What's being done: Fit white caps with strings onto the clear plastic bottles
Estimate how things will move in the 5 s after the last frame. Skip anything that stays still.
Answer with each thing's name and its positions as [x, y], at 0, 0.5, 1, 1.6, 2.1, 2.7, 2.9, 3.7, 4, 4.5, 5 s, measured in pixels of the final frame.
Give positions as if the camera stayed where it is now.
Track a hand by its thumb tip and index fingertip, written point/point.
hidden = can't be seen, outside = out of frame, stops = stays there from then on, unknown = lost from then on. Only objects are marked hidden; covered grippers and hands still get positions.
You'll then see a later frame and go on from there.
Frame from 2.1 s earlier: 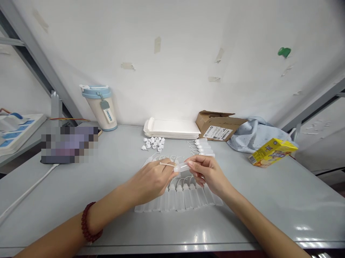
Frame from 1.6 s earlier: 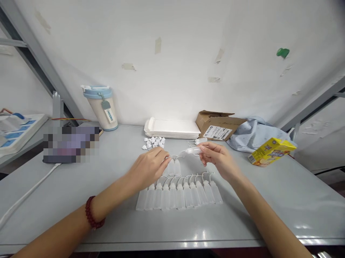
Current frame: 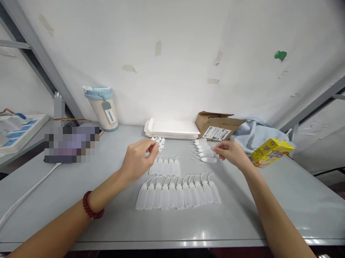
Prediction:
clear plastic dropper bottle: [177, 168] [177, 168] [177, 168] [177, 167] [184, 158] [176, 170] [177, 170] [184, 167] [184, 168] [183, 172] [184, 172]
small white cap: hidden hidden hidden [150, 147] [164, 153] [173, 162] [175, 161] [177, 163] [178, 166] [176, 171] [178, 170]
left hand: [156, 145]/[157, 152] [143, 146]/[145, 144] [143, 150]/[146, 151] [151, 148]/[151, 148] [166, 150]/[165, 153] [176, 156]/[174, 158] [176, 157]/[176, 157] [177, 160]/[177, 163] [178, 163]/[178, 168] [177, 168]/[175, 176] [180, 169]/[178, 171]
right hand: [210, 149]/[216, 153] [189, 162]/[183, 163] [182, 170]/[176, 169] [181, 172]/[175, 170] [184, 164]/[180, 162] [180, 180]/[175, 179] [181, 179]/[177, 178] [185, 172]/[187, 171] [186, 172]/[187, 172] [184, 179]/[185, 180] [184, 175]/[187, 175]

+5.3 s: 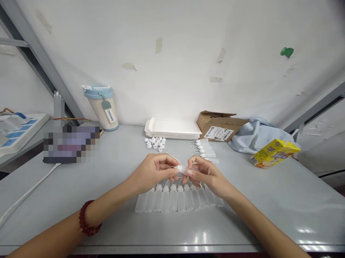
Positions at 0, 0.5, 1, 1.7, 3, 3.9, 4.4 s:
left hand: [181, 170]/[180, 169] [183, 170]/[180, 176] [180, 176]/[181, 175] [182, 170]/[178, 185] [182, 175]/[182, 178] [180, 163]/[174, 180] [180, 169]/[179, 176]
right hand: [188, 171]/[192, 171] [186, 176]/[190, 175] [186, 175]/[191, 175] [187, 177]/[191, 175] [187, 174]/[192, 174] [186, 170]/[184, 166] [187, 166]/[183, 169]

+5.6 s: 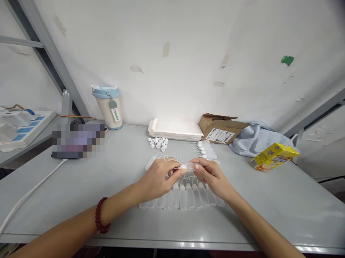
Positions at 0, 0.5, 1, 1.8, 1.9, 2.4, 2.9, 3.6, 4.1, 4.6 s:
clear plastic dropper bottle: [188, 167] [187, 167] [198, 151] [207, 143] stops
clear plastic dropper bottle: [219, 200] [219, 200] [219, 200] [219, 200] [219, 200] [219, 200] [219, 200] [222, 196] [226, 196] [204, 166]
small white cap: [181, 167] [181, 166] [192, 150] [201, 144] stops
small white cap: hidden hidden hidden hidden hidden hidden hidden hidden [153, 147] [166, 146]
left hand: [184, 170]/[179, 179] [181, 169]/[180, 171] [163, 152]/[166, 154] [150, 148]/[155, 149] [151, 148]/[155, 149] [151, 149]/[155, 149] [149, 148]/[154, 148] [152, 148]/[155, 150] [153, 149]/[155, 151] [167, 148]/[167, 143]
right hand: [194, 164]/[188, 169] [192, 162]/[187, 169] [201, 150]/[195, 150] [212, 145]/[207, 140] [211, 145]/[206, 140] [211, 146]/[206, 140] [216, 150]/[213, 151] [217, 198]/[229, 197] [219, 200]/[231, 197] [200, 170]/[209, 171]

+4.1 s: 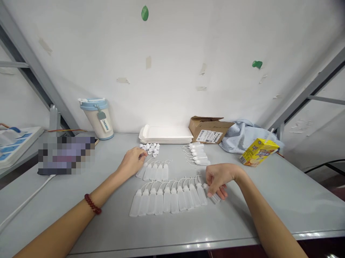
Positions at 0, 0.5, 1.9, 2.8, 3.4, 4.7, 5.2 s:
clear plastic dropper bottle: [212, 194] [189, 167] [175, 170] [176, 169] [179, 172] [180, 165] [176, 168]
small white cap: [144, 153] [156, 152] [169, 165] [170, 167] [172, 169] [172, 166] [169, 170]
left hand: [144, 156]/[147, 157] [157, 153]/[157, 149] [170, 165]/[170, 162] [171, 169]/[171, 167] [172, 167]/[170, 175] [171, 165]/[170, 177] [171, 172]/[172, 173]
right hand: [209, 199]/[221, 194] [189, 171]/[198, 172] [173, 174]/[181, 183] [175, 167]/[173, 170] [176, 165]/[176, 174] [180, 163]/[177, 164] [180, 162]/[177, 168]

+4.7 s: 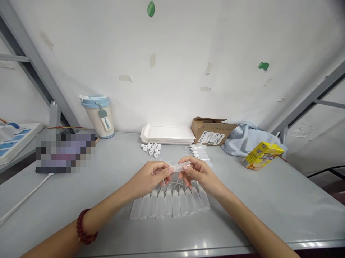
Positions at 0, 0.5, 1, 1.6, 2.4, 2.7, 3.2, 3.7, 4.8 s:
clear plastic dropper bottle: [182, 167] [178, 170] [178, 169] [178, 171] [178, 170] [189, 153] [175, 167] [177, 168] [202, 146]
small white cap: [175, 168] [172, 171] [171, 171] [172, 173] [172, 170] [182, 152] [169, 167] [170, 169] [195, 146]
left hand: [174, 167]/[172, 180] [173, 174]/[174, 175] [174, 168]/[170, 184] [172, 175]/[172, 180] [167, 171]/[168, 172] [156, 155]/[157, 157] [170, 167]/[170, 175] [171, 171]/[171, 178] [155, 155]/[161, 154]
right hand: [183, 166]/[180, 166] [183, 164]/[180, 170] [180, 170]/[176, 168] [181, 167]/[179, 173] [182, 165]/[179, 168] [192, 152]/[189, 155] [181, 165]/[174, 165] [182, 164]/[177, 167] [207, 147]/[206, 145]

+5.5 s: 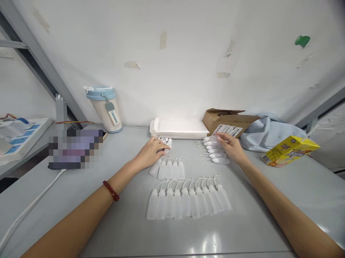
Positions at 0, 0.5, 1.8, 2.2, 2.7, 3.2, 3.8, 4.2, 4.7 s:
clear plastic dropper bottle: [224, 198] [224, 198] [225, 197] [228, 198] [230, 198] [221, 183] [209, 159] [200, 162] [195, 173]
small white cap: hidden hidden [164, 145] [169, 149] [171, 151] [173, 152] [175, 153] [178, 155] [193, 175]
left hand: [166, 151]/[171, 149] [166, 151]/[170, 150] [166, 147]/[167, 146] [172, 150]/[171, 150] [174, 151]/[170, 153] [177, 152]/[172, 157] [178, 153]/[174, 159] [182, 156]/[177, 161] [198, 180]/[196, 178]
right hand: [218, 138]/[214, 135] [223, 136]/[219, 135] [223, 192]/[240, 199] [223, 192]/[238, 198] [226, 195]/[240, 200] [219, 179]/[231, 185] [209, 158]/[216, 165] [199, 163]/[201, 165] [195, 166]/[197, 169]

